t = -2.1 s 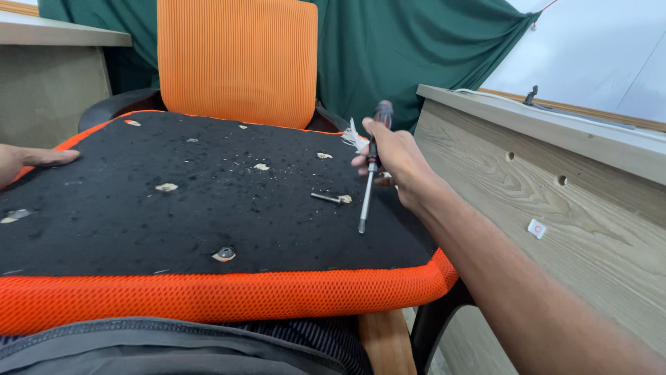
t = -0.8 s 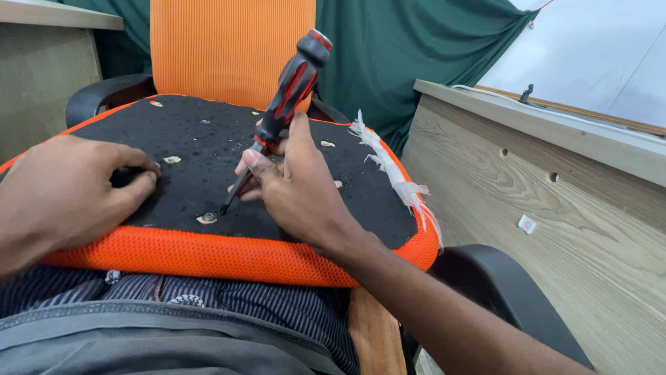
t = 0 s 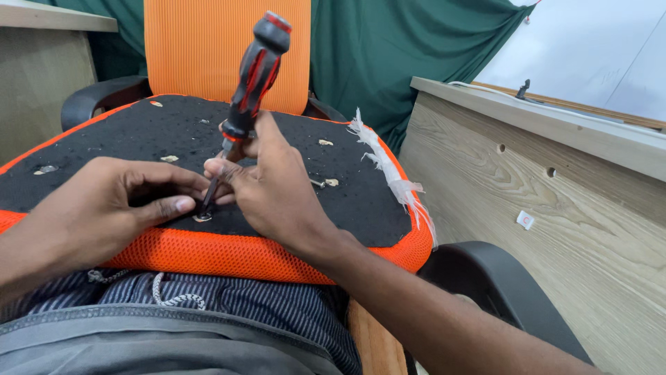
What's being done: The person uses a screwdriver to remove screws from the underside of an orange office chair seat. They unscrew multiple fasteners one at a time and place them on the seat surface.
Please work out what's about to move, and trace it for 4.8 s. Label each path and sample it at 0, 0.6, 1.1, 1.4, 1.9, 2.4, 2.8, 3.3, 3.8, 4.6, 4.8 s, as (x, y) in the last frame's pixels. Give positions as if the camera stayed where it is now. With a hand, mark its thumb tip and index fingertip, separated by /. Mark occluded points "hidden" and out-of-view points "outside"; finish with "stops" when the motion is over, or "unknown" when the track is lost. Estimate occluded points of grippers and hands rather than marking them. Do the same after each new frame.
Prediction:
red and black screwdriver: (238, 124) (225, 127) (224, 127) (210, 122) (209, 124) (208, 129) (216, 128) (215, 126) (218, 125) stops
left hand: (194, 206)/(206, 192) (181, 211)/(202, 200) (189, 211)/(202, 201) (201, 195)/(214, 183) (209, 189)/(211, 183) (214, 193)/(206, 188) (215, 197)/(210, 189) (206, 177)/(218, 179) (206, 185)/(222, 182) (206, 180)/(214, 187) (204, 185)/(216, 187)
right hand: (215, 159)/(229, 129) (209, 165)/(222, 127) (208, 163)/(226, 131) (195, 163)/(227, 124) (192, 91)/(204, 85) (204, 94)/(182, 86) (210, 111)/(206, 89) (215, 97)/(204, 82) (214, 99)/(207, 78) (219, 85)/(215, 85) (218, 85)/(216, 82)

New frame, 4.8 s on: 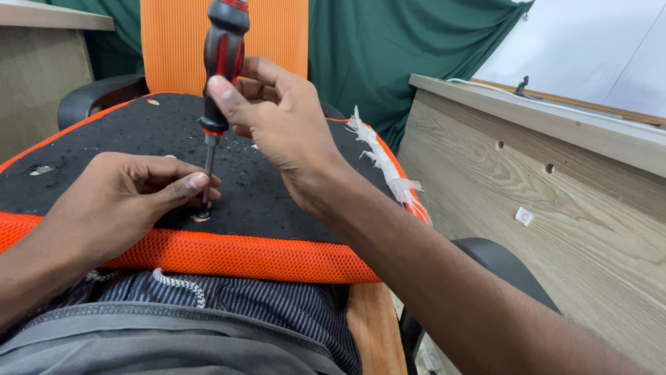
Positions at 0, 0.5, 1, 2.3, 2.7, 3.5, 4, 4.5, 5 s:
red and black screwdriver: (214, 120) (216, 118) (229, 121) (233, 110) (227, 115) (231, 115) (223, 119) (233, 122) (228, 120)
left hand: (199, 182)/(212, 184) (203, 180)/(219, 177) (220, 185)/(211, 194) (214, 204)/(210, 195) (211, 207)/(204, 198) (188, 203)/(200, 193) (174, 201)/(198, 189) (181, 200)/(199, 192) (181, 201)/(198, 193)
right hand: (211, 80)/(208, 77) (222, 74)/(220, 57) (214, 72)/(219, 93) (212, 21)/(251, 22) (216, 32)/(252, 36) (227, 33)/(266, 30) (203, 37)/(231, 25) (233, 43)/(249, 46) (211, 34)/(259, 43)

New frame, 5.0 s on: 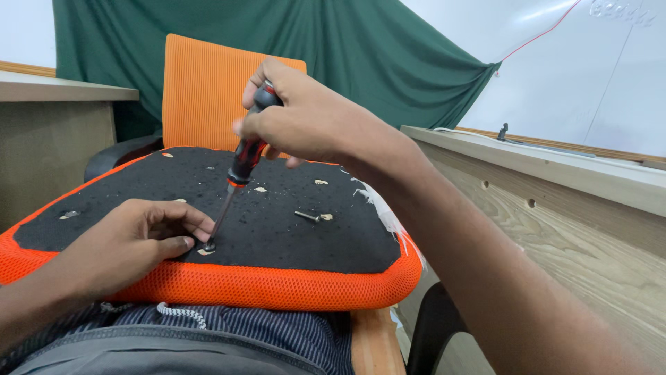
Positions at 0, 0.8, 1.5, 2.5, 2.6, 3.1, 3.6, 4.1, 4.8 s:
red and black screwdriver: (239, 173) (242, 174) (251, 174) (251, 175) (248, 173) (245, 171) (245, 172) (253, 174) (243, 170)
left hand: (194, 243)/(208, 236) (201, 243)/(211, 239) (201, 242)/(209, 239) (198, 245)/(208, 241) (199, 244)/(208, 240) (201, 244)/(211, 239) (198, 245)/(208, 240) (200, 245)/(208, 242) (213, 252)/(218, 241)
right hand: (230, 113)/(264, 115) (235, 115)/(264, 127) (255, 118)/(290, 141) (258, 117)/(284, 132) (248, 115)/(260, 116) (251, 109)/(251, 106) (247, 117)/(261, 113) (258, 97)/(289, 126) (245, 112)/(251, 110)

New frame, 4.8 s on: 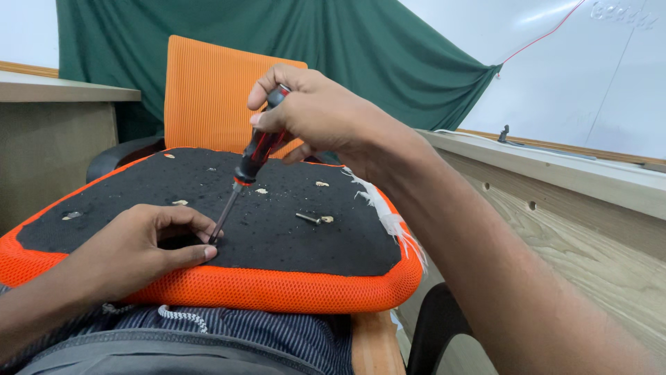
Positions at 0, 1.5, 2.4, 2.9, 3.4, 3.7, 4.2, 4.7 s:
right hand: (249, 113)/(255, 111) (244, 114)/(252, 108) (246, 109)/(251, 111) (240, 107)/(258, 111) (248, 110)/(281, 114) (246, 103)/(260, 111) (232, 108)/(254, 117) (250, 111)/(286, 117)

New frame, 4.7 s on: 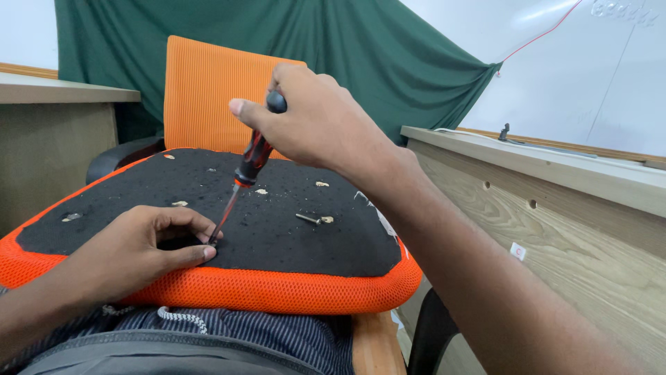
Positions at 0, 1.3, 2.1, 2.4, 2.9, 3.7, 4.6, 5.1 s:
right hand: (248, 110)/(284, 116) (254, 110)/(280, 121) (234, 109)/(248, 97) (236, 107)/(264, 108) (244, 106)/(271, 115) (249, 106)/(274, 111) (242, 108)/(280, 116) (244, 111)/(276, 115)

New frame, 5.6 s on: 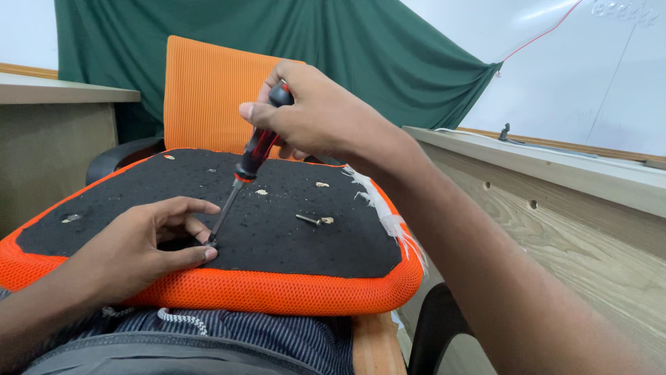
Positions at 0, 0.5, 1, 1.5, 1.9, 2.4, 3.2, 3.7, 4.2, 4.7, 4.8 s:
left hand: (215, 254)/(217, 218) (215, 254)/(216, 235) (210, 255)/(212, 242) stops
right hand: (244, 108)/(270, 111) (252, 111)/(264, 112) (251, 119)/(252, 100) (246, 112)/(266, 112) (248, 112)/(259, 109) (252, 105)/(281, 96) (256, 109)/(282, 110) (245, 101)/(279, 112) (256, 105)/(271, 105) (246, 103)/(257, 93) (247, 108)/(243, 91)

